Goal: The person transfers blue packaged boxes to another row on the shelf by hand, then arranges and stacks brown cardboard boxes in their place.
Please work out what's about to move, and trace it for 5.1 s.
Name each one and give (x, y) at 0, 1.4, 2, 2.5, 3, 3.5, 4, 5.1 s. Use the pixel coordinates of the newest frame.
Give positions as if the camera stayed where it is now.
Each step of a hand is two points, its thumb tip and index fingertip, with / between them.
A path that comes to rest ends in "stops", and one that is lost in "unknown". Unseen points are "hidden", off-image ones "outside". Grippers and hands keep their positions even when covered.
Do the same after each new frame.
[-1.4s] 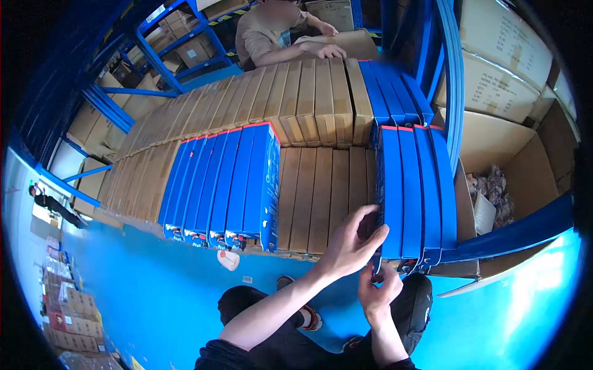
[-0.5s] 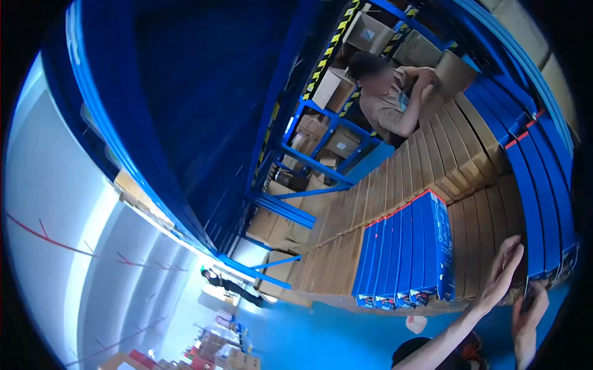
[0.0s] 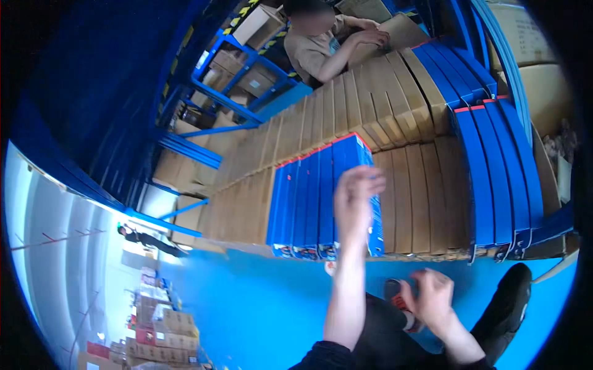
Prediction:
blue packaged box: (353, 159) (460, 182) (458, 180) (460, 180) (454, 181) stops
blue packaged box: (339, 161) (339, 161) (339, 161) (339, 161) (339, 161) (345, 199) (420, 186) (437, 184)
left hand: (365, 176)/(369, 167) (455, 194)/(446, 194) (454, 190)/(442, 193) (454, 189)/(448, 201) (331, 190)/(333, 184) (330, 194)/(329, 189) (408, 195)/(405, 194) (353, 185)/(358, 181)
right hand: (405, 284)/(416, 280) (462, 268)/(469, 277) (467, 261)/(474, 267) (469, 257)/(478, 259) (369, 279)/(381, 273) (356, 261)/(360, 259) (418, 270)/(421, 268) (395, 284)/(402, 283)

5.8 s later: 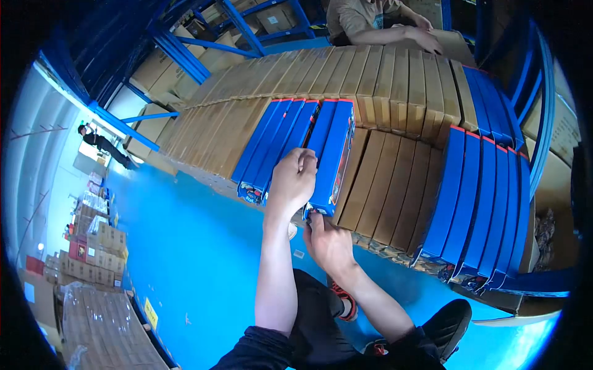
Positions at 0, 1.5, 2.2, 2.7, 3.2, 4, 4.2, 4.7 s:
blue packaged box: (334, 155) (424, 188) (432, 188) stops
blue packaged box: (318, 137) (315, 154) (315, 154) (315, 154) (315, 154) (366, 173) (392, 183) (412, 181)
left hand: (310, 153)/(312, 155) (413, 196)/(398, 193) (428, 191)/(407, 203) (432, 189)/(410, 203) (389, 164)/(378, 178) (352, 157)/(350, 167) (387, 169)/(379, 176) (406, 190)/(398, 183)
right hand: (309, 226)/(316, 221) (380, 263)/(390, 259) (393, 266)/(401, 262) (392, 265)/(400, 264) (367, 275)/(376, 276) (351, 252)/(356, 256) (366, 263)/(370, 269) (385, 263)/(387, 269)

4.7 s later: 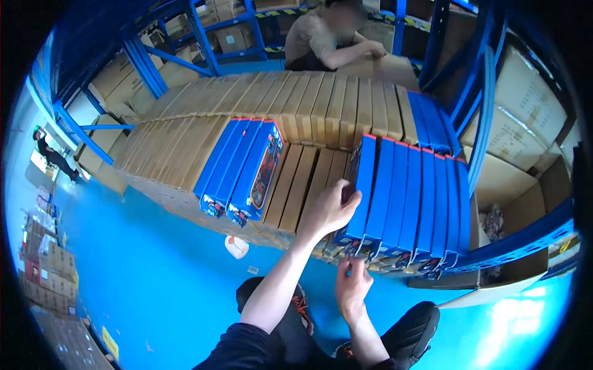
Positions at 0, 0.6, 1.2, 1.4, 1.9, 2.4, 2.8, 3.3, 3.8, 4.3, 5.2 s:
left hand: (358, 194)/(349, 190) (364, 193)/(351, 187) (365, 200)/(355, 186) (375, 201)/(363, 193) (344, 198)/(336, 192) (278, 314)/(269, 302) (272, 350)/(250, 335) (265, 328)/(244, 320) (262, 324)/(252, 314) (243, 324)/(249, 327) (247, 336)/(251, 333)
right hand: (345, 260)/(348, 264) (554, 220)/(549, 205) (550, 219)/(545, 204) (549, 219)/(543, 204) (542, 218)/(537, 205) (539, 222)/(534, 209) (545, 224)/(539, 211) (549, 224)/(542, 211) (398, 337)/(409, 329) (308, 322)/(310, 315) (277, 311)/(277, 299)

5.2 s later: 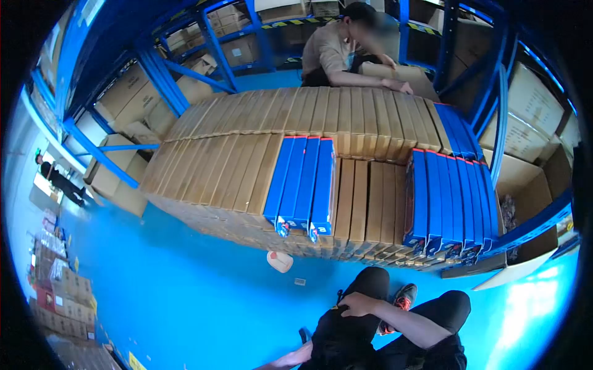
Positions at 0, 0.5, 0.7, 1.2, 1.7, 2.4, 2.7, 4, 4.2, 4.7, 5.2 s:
black digital watch: hidden hidden hidden hidden (281, 354) (231, 196) (240, 193) hidden hidden hidden hidden
left hand: (311, 345)/(314, 342) (313, 343)/(314, 341) (312, 341)/(313, 338) (313, 335)/(312, 333) (282, 345)/(284, 345) (203, 170)/(250, 192) (214, 168)/(261, 183) (298, 335)/(299, 340) (306, 332)/(307, 336) (309, 332)/(310, 336) (299, 294)/(297, 292)
right hand: (342, 316)/(339, 305) (338, 316)/(330, 306) (333, 317)/(326, 305) (335, 316)/(334, 303) (337, 316)/(335, 303) (338, 321)/(331, 310) (340, 322)/(333, 310) (318, 343)/(329, 339) (312, 341)/(318, 339) (309, 341)/(315, 338) (335, 259)/(334, 256)

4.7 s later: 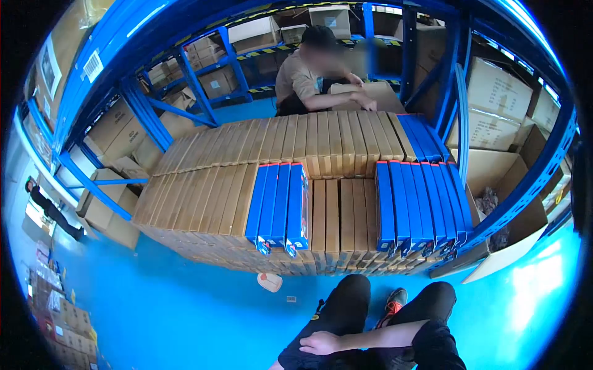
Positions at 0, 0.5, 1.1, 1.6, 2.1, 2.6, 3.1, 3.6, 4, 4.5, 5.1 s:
blue packaged box: (295, 202) (295, 202) (294, 205) (294, 206) (314, 202) (368, 201) (358, 203) (349, 210) stops
blue packaged box: (280, 202) (280, 202) (280, 202) (280, 202) (280, 202) (280, 202) (280, 202) (281, 204) (298, 204) (360, 200) (361, 199)
left hand: (302, 342)/(304, 346) (284, 304)/(283, 303) (293, 249)/(282, 253) (294, 251)/(287, 255) (322, 256)/(315, 249) (370, 249)/(361, 236) (354, 259)/(346, 242) (294, 248)/(285, 248) (308, 255)/(298, 245) (352, 252)/(343, 235) (351, 242)/(341, 222)
right hand: (301, 348)/(307, 345) (309, 267)/(308, 265) (291, 197)/(296, 178) (291, 221)/(309, 193) (319, 227)/(330, 201) (367, 225)/(377, 210) (363, 218)/(374, 206) (291, 238)/(299, 226) (305, 241)/(303, 218) (361, 248)/(365, 222) (353, 235)/(362, 222)

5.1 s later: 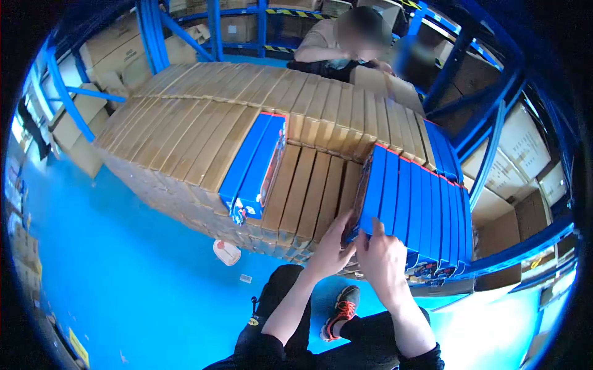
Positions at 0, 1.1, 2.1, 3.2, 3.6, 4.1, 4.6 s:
blue packaged box: (372, 191) (378, 166) stops
blue packaged box: (259, 160) (264, 170) (358, 187) (361, 185) (361, 185) (359, 184) (358, 189)
left hand: (353, 240)/(349, 212) (252, 226)/(237, 217) (340, 241)/(333, 223) (354, 240)/(337, 216) (351, 240)/(336, 217) stops
right hand: (363, 232)/(376, 220) (253, 153)/(287, 144) (354, 182)/(372, 167) (355, 180)/(368, 177) (353, 181)/(367, 179) (355, 181)/(367, 179) (353, 181)/(369, 173)

